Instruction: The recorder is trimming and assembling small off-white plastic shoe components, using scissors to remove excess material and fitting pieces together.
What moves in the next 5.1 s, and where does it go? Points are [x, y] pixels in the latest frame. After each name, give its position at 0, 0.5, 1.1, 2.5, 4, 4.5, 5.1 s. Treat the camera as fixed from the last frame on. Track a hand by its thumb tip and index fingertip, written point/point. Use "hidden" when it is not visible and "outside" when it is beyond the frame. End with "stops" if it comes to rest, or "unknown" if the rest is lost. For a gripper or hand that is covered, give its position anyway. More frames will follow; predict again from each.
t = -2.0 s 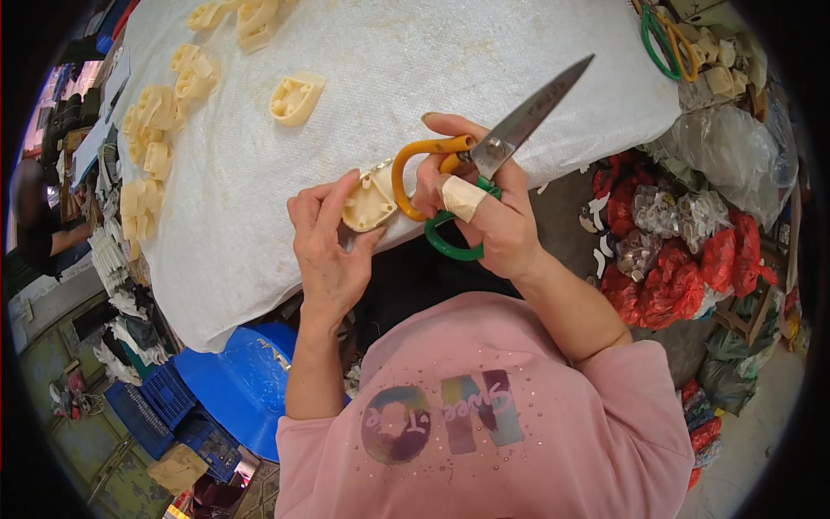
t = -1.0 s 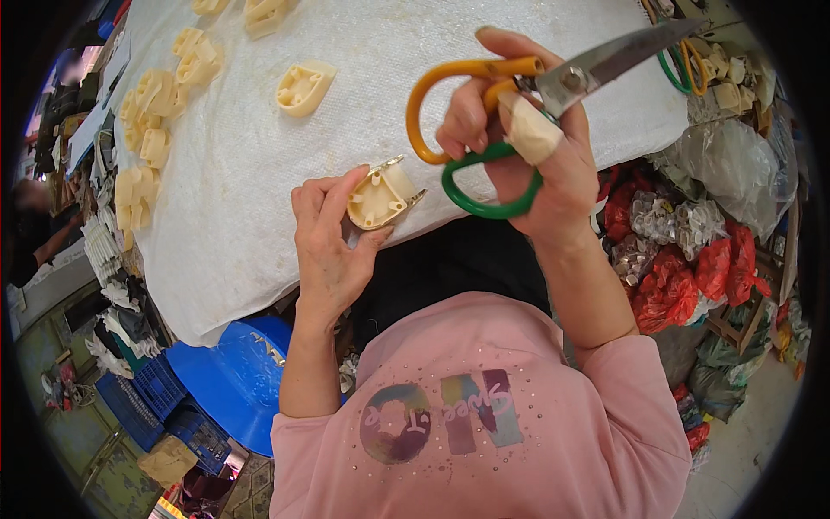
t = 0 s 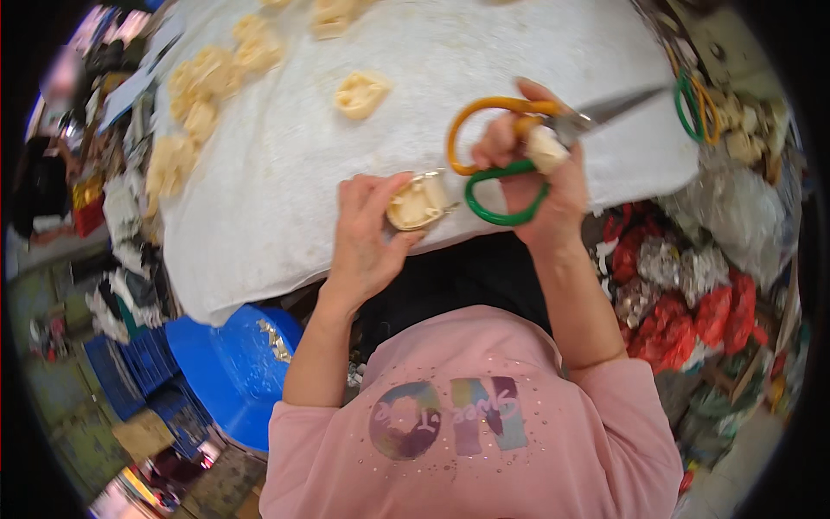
scissors with orange and green handles: [545, 136] [603, 119] [637, 108] [595, 86] stops
gold-wrapped plastic heel: [418, 202] [296, 248] hidden hidden hidden hidden hidden
handful of cream plastic heels: hidden [276, 46] [276, 46] [304, 13] [365, 131] stops
handful of cream plastic heels: hidden outside outside outside [453, 112] stops
handful of cream plastic heels: hidden hidden [357, 3] [357, 3] outside outside [316, 123]
handful of cream plastic heels: hidden outside outside outside outside outside [379, 60]
left hand: [409, 234]/[409, 177] [310, 260]/[271, 242] [264, 347]/[248, 360] [332, 14]/outside [400, 10]/outside outside [325, 175]/[340, 84]
right hand: [514, 143]/[500, 90] [587, 130]/[595, 87] [605, 99]/[622, 56] outside outside outside [381, 95]/[343, 24]

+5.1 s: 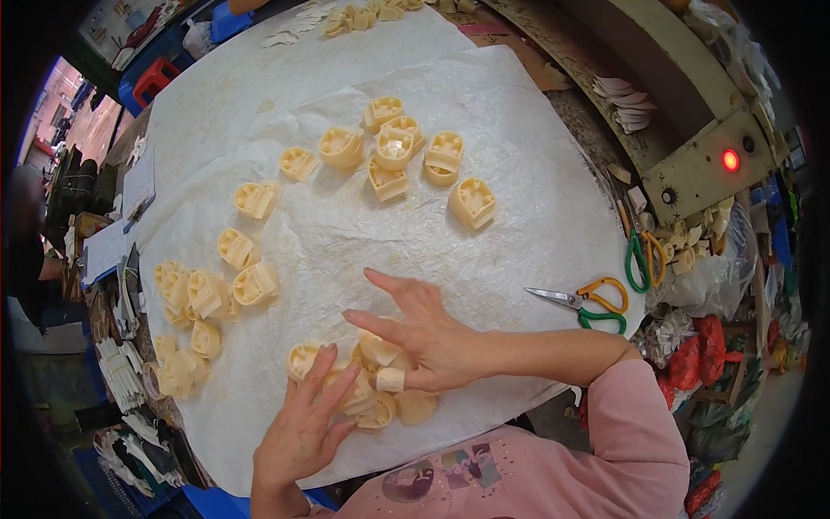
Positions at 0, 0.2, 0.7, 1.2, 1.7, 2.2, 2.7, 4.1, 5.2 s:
handful of cream plastic heels: [383, 348] [385, 330] [385, 330] [385, 330] [385, 330] [385, 330] [385, 330] hidden hidden
handful of cream plastic heels: [341, 147] [341, 147] [344, 145] [342, 145] [304, 207] [353, 356] [329, 359] hidden hidden
handful of cream plastic heels: [458, 180] [458, 180] [443, 161] [492, 155] [398, 362] [419, 364] stops
handful of cream plastic heels: [394, 154] [394, 154] [394, 154] [394, 154] [394, 154] [394, 154] [387, 153] [362, 383] [343, 380]
handful of cream plastic heels: [383, 112] [383, 112] [383, 112] [383, 112] [383, 112] [383, 112] [379, 113] [438, 69] [296, 162]
cream plastic heel: [255, 199] [255, 199] [255, 199] [255, 199] [255, 199] [255, 199] [255, 199] [255, 199] [235, 237]
left hand: [358, 434]/[352, 367] [317, 416]/[313, 355] [375, 171]/[361, 115] [357, 159]/[353, 134] [312, 227]/[288, 146] [372, 378]/[371, 305] [404, 214]/[405, 158] [403, 423]/[406, 408] [272, 255]/[254, 228]
right hand: [389, 375]/[345, 316] [409, 328]/[373, 260] [446, 185]/[426, 145] [478, 152]/[477, 117] [450, 421]/[385, 409] [433, 206]/[377, 148] [411, 158]/[368, 120] [428, 67]/[453, 48] [302, 158]/[286, 140]

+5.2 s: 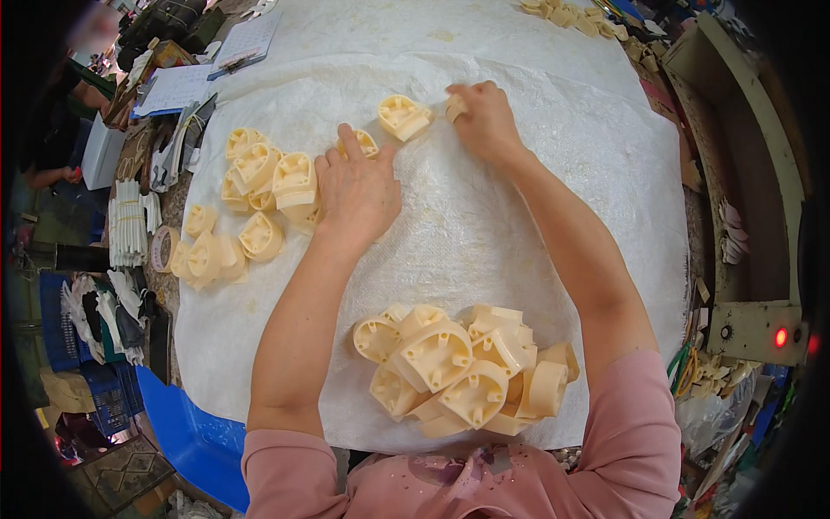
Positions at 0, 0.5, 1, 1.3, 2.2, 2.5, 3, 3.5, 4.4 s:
handful of cream plastic heels: [458, 108] [411, 114] [409, 107] [449, 83] [462, 90] [492, 74] [508, 270] stops
cream plastic heel: [359, 144] [392, 145] [385, 151] [385, 166] [380, 153] [365, 142] [373, 322] [386, 315] [386, 315]
cream plastic heel: hidden hidden hidden hidden hidden hidden [357, 169] [357, 169] [414, 80]
left hand: [389, 184]/[383, 146] [392, 175]/[417, 146] [392, 183]/[411, 140] [393, 194]/[413, 165] [390, 201]/[403, 175] [380, 163]/[385, 129] [370, 350]/[397, 301] [349, 271]/[353, 215] [389, 241]/[387, 190]
right hand: [465, 108]/[456, 81] [429, 130]/[390, 91] [418, 129]/[395, 80] [442, 92]/[458, 54] [459, 95]/[478, 62] [464, 85]/[503, 47] [521, 333]/[493, 269] [451, 198]/[397, 155] [422, 114]/[403, 85]

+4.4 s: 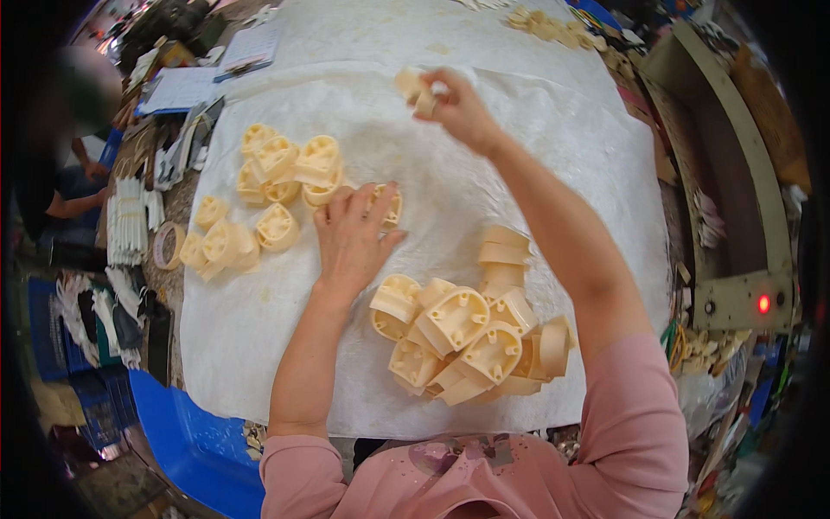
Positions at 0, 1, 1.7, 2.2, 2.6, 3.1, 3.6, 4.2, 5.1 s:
cream plastic heel: [414, 90] [498, 265] [498, 265] hidden hidden hidden hidden hidden hidden
handful of cream plastic heels: [372, 204] [257, 192] [373, 338] [363, 325] [351, 328] hidden hidden hidden hidden
stack of white cover strips: [708, 218] [708, 218] [708, 218] [708, 218] [708, 218] [708, 218] [695, 204] [709, 192] [695, 196]
left hand: [392, 235]/[391, 188] [234, 192]/[226, 164] [398, 391]/[397, 352] [353, 356]/[336, 309] [336, 351]/[338, 317] [362, 390]/[309, 345] [370, 380]/[289, 348] [373, 383]/[305, 347] [366, 384]/[304, 348]
right hand: [420, 120]/[403, 94] [542, 271]/[534, 206] [543, 342]/[537, 300] [540, 339]/[549, 283] [620, 293]/[630, 266] [701, 216]/[706, 206] [701, 200]/[697, 175] [710, 196]/[712, 178] [700, 204]/[694, 190]

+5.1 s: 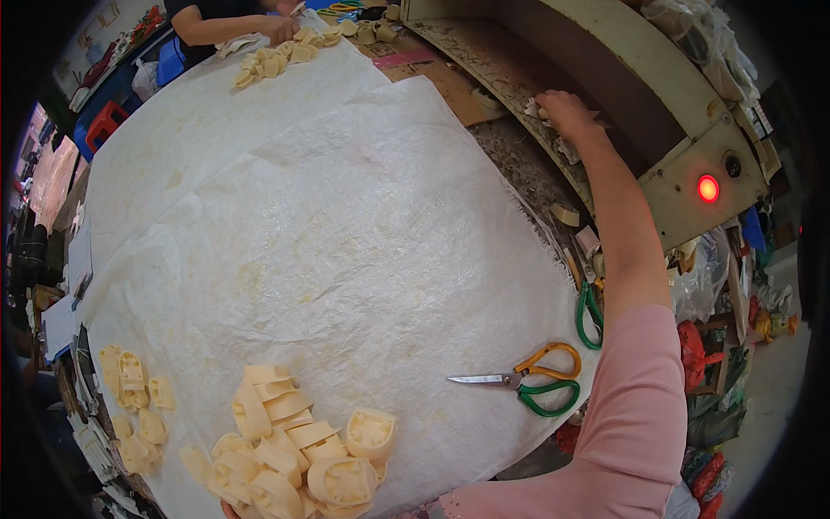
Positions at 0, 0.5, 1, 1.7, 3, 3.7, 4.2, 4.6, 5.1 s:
stack of white cover strips: [545, 109] [540, 110] [583, 70] [496, 479] outside outside outside outside outside
left hand: [268, 518]/[223, 501] [268, 517]/[221, 502] [265, 516]/[227, 500] outside outside outside outside outside outside
right hand: [555, 114]/[540, 104] [551, 112]/[540, 106] [590, 82]/[589, 65] [532, 460]/[524, 449] outside outside outside outside outside

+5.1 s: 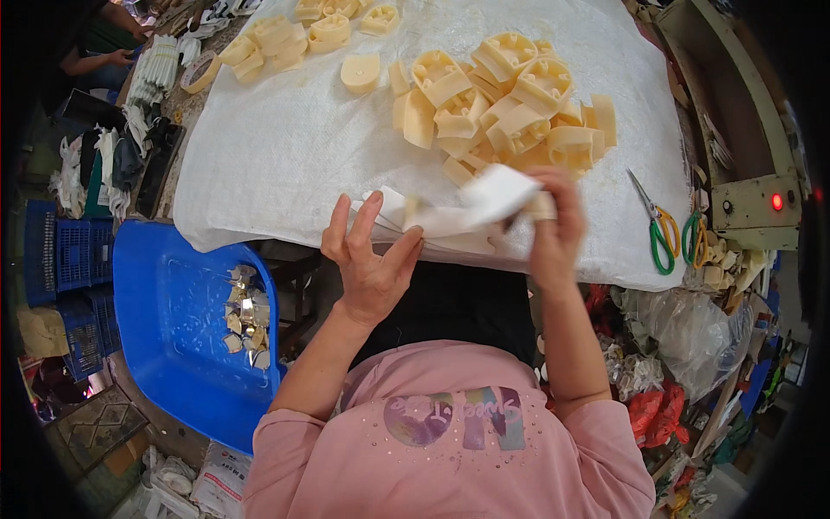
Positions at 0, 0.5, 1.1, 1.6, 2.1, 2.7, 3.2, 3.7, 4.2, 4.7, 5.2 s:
stack of white cover strips: [405, 218] [442, 213] stops
single white cover strip: [485, 199] [488, 240] [482, 230] [545, 200] [527, 190] [581, 247] [583, 236] [503, 206] [482, 238] [472, 248] [466, 249]
cream plastic heel: hidden [602, 117] [602, 117] [611, 120] [599, 202] [586, 183] [649, 217] [619, 237] [546, 294] [538, 289] [523, 273]
left hand: [407, 241]/[417, 234] [454, 276]/[442, 252] [479, 221]/[501, 207] [559, 205]/[550, 147] [532, 188]/[550, 166] [589, 243]/[599, 243] [592, 242]/[595, 231] [493, 203]/[517, 191] [483, 244]/[515, 220] [481, 256]/[516, 226] [478, 249]/[507, 228]
right hand: [522, 199]/[526, 185] [517, 254]/[528, 245] [522, 271]/[538, 253] [593, 128]/[621, 106] [591, 212]/[609, 189] [587, 192]/[595, 179] [663, 209]/[666, 209] [612, 257]/[628, 224] [538, 287]/[573, 273] [546, 280]/[566, 274] [522, 278]/[545, 259]

